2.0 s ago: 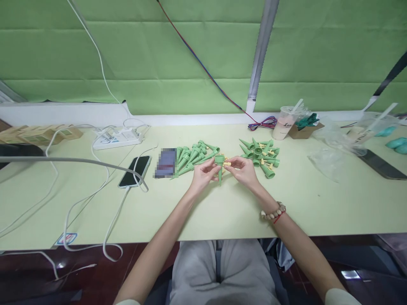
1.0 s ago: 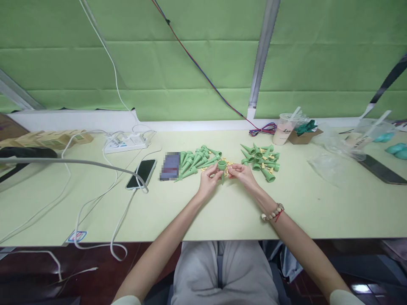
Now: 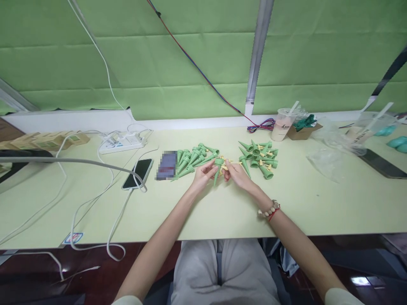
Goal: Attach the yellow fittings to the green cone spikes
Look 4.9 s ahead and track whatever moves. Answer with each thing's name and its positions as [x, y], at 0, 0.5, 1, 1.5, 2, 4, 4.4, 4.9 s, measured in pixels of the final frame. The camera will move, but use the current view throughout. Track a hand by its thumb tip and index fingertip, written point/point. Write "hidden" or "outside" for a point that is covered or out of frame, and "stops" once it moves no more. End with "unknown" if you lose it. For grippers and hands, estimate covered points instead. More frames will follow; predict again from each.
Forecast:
green cone spike: [218, 169] [219, 170] [219, 170] [235, 156] hidden hidden hidden hidden
left hand: [220, 167]/[221, 160] [221, 168]/[222, 163] [221, 169]/[220, 160] [214, 164]/[211, 155] [194, 171]/[189, 159] [209, 160]/[202, 151] [207, 157]/[203, 152] [200, 153]/[205, 150]
right hand: [224, 159]/[226, 175] [225, 162]/[224, 178] [228, 160]/[226, 178] [238, 150]/[236, 149] [275, 145]/[289, 142] [259, 155]/[262, 147] [220, 171]/[220, 163] [217, 172]/[217, 168]

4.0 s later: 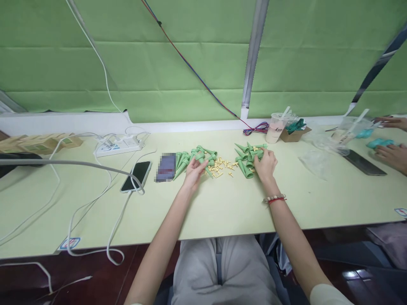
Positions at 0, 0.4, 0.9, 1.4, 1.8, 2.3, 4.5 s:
green cone spike: [205, 167] [201, 163] [203, 167] [206, 165] [208, 166] [214, 168] [210, 167]
small yellow fitting: hidden hidden hidden [222, 171] [228, 162] [223, 162] [236, 162]
left hand: [208, 161]/[202, 152] [207, 158]/[202, 153] [200, 155]/[205, 151] [202, 157]/[202, 154] [206, 157]/[209, 153] [215, 164]/[213, 155] [211, 162]/[204, 156]
right hand: [255, 156]/[258, 149] [218, 172]/[218, 164] [216, 173]/[215, 169] [222, 172]/[224, 171] [228, 159]/[223, 163] [223, 161]/[224, 160] [235, 156]/[233, 159]

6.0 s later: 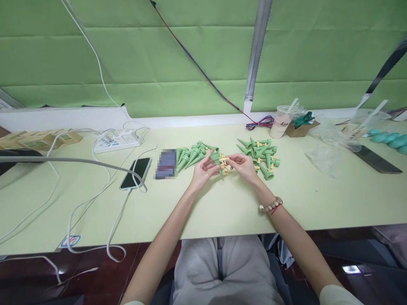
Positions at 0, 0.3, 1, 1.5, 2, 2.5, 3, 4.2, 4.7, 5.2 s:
small yellow fitting: [225, 159] [226, 160] [222, 159] [223, 166] [226, 164] [225, 165] [223, 170] [225, 164] [224, 162] [225, 165]
left hand: [223, 166]/[216, 149] [223, 167]/[219, 153] [221, 165]/[218, 156] [224, 171]/[221, 163] [227, 170]/[225, 159] [223, 168]/[224, 167] [223, 171]/[223, 158] [223, 169]/[221, 156] [222, 164]/[220, 165] [225, 170]/[222, 158]
right hand: [225, 160]/[226, 159] [225, 161]/[226, 161] [221, 161]/[222, 161] [223, 165]/[223, 173] [225, 158]/[228, 175] [226, 167]/[225, 169] [223, 171]/[225, 176] [224, 165]/[226, 168] [224, 163]/[224, 163] [224, 165]/[230, 176]

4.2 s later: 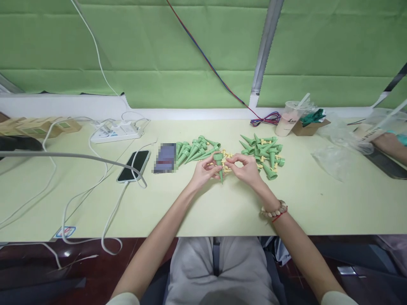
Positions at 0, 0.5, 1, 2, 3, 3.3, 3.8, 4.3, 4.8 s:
left hand: [224, 166]/[222, 152] [223, 161]/[220, 162] [225, 168]/[223, 154] [226, 167]/[224, 153] [222, 162]/[221, 150] [225, 164]/[226, 154] [223, 163]/[224, 151] [221, 163]/[223, 151] [220, 163]/[223, 157]
right hand: [225, 162]/[227, 166] [225, 160]/[225, 160] [225, 162]/[230, 174] [226, 164]/[229, 173] [225, 163]/[225, 159] [229, 162]/[227, 164] [225, 165]/[226, 169] [224, 157]/[226, 173] [226, 163]/[224, 160]

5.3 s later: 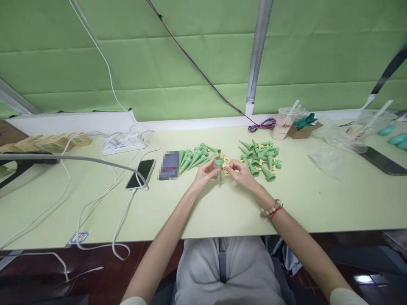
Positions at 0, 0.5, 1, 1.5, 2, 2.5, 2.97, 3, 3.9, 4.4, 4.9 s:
small yellow fitting: hidden hidden hidden [224, 173] [230, 163] [231, 159] [232, 160] [230, 160] [229, 159] [226, 162] [229, 164]
left hand: [223, 169]/[221, 156] [222, 169]/[220, 155] [219, 164]/[216, 155] [214, 159]/[213, 159] [215, 161]/[214, 164] [221, 163]/[223, 165] [218, 161]/[218, 168] [217, 160]/[217, 168] [215, 157]/[219, 161] [216, 158]/[217, 166] [222, 162]/[220, 171]
right hand: [225, 166]/[231, 172] [224, 164]/[230, 174] [230, 156]/[227, 168] [225, 176]/[224, 174] [230, 163]/[225, 160] [231, 158]/[228, 156] [232, 156]/[231, 160] [231, 157]/[230, 160] [229, 159]/[228, 159] [224, 163]/[225, 162] [231, 157]/[226, 173]

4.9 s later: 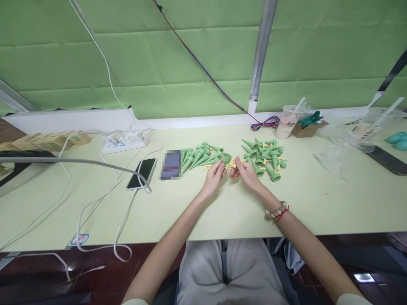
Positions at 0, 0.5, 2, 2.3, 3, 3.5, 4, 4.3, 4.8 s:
green cone spike: [225, 161] [224, 161] [221, 166] [225, 167] [221, 168] [223, 169] [221, 167] stops
left hand: [226, 162]/[224, 171] [225, 161]/[224, 170] [225, 161]/[225, 172] [230, 166]/[227, 175] [228, 164]/[224, 174] [231, 169]/[219, 178] [228, 165]/[225, 173] [231, 169]/[217, 178] [230, 167]/[219, 176]
right hand: [235, 157]/[229, 173] [232, 158]/[229, 170] [228, 166]/[228, 167] [230, 163]/[234, 173] [228, 166]/[229, 169] [230, 165]/[234, 174] [229, 164]/[232, 171] [230, 166]/[236, 175] [229, 161]/[234, 172]

